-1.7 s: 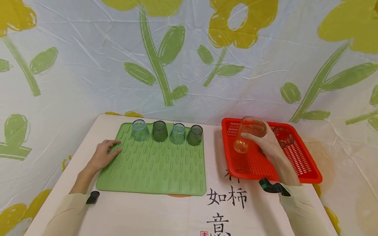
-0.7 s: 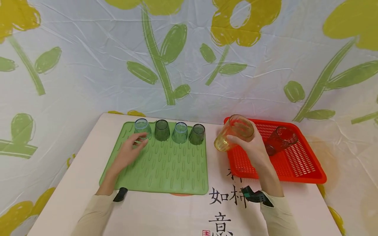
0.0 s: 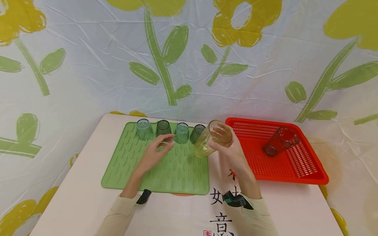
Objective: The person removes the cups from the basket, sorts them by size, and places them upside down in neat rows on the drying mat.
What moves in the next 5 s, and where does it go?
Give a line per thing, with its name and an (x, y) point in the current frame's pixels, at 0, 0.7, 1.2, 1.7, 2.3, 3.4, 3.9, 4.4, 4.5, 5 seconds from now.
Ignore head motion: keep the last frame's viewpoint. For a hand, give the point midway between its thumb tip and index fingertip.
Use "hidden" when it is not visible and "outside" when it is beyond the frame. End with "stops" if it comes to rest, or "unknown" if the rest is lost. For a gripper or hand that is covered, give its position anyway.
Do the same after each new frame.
tall yellow glass: (211, 138) (194, 147) (193, 148) (189, 150) (186, 153) (182, 145) (172, 145) (160, 150) (158, 152) (148, 158)
left hand: (175, 141) (191, 151) (188, 154) (176, 149) (184, 146) (162, 140) (145, 140) (131, 140) (129, 140) (123, 143)
right hand: (215, 133) (198, 141) (203, 139) (198, 149) (185, 158) (177, 147) (167, 147) (155, 153) (153, 155) (144, 161)

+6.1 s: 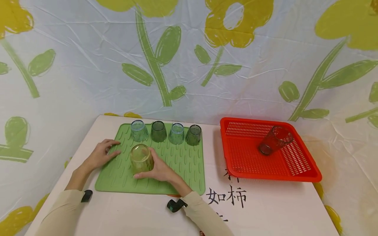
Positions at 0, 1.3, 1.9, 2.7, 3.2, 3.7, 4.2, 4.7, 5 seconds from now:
right hand: (139, 162) (164, 160) (188, 148) (222, 131) (248, 122) (271, 121) (280, 127) (274, 137) (275, 138)

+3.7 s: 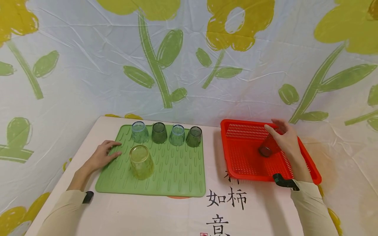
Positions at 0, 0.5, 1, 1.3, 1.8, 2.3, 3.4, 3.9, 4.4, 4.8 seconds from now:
tall smoky gray glass: (274, 142) (274, 142) (275, 142) (276, 142) (278, 141) (277, 140) (263, 138) (249, 139) (229, 143) (217, 147)
left hand: (120, 149) (120, 149) (120, 149) (120, 149) (118, 148) (119, 142) (140, 130) (158, 135) (176, 143) (186, 150)
right hand: (271, 123) (280, 130) (274, 139) (275, 140) (280, 135) (281, 133) (264, 135) (249, 136) (231, 140) (219, 144)

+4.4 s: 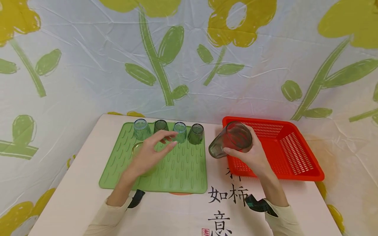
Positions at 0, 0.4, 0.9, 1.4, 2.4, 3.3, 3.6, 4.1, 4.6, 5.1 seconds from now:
tall smoky gray glass: (230, 140) (218, 144) (207, 148) (202, 152) (195, 156) (188, 155) (188, 153) (184, 154) (178, 159) (178, 160)
left hand: (177, 141) (188, 147) (196, 155) (197, 158) (193, 150) (191, 148) (183, 144) (166, 139) (152, 135) (143, 133)
right hand: (232, 137) (221, 141) (210, 145) (208, 146) (198, 162) (184, 157) (183, 154) (180, 155) (174, 159) (176, 160)

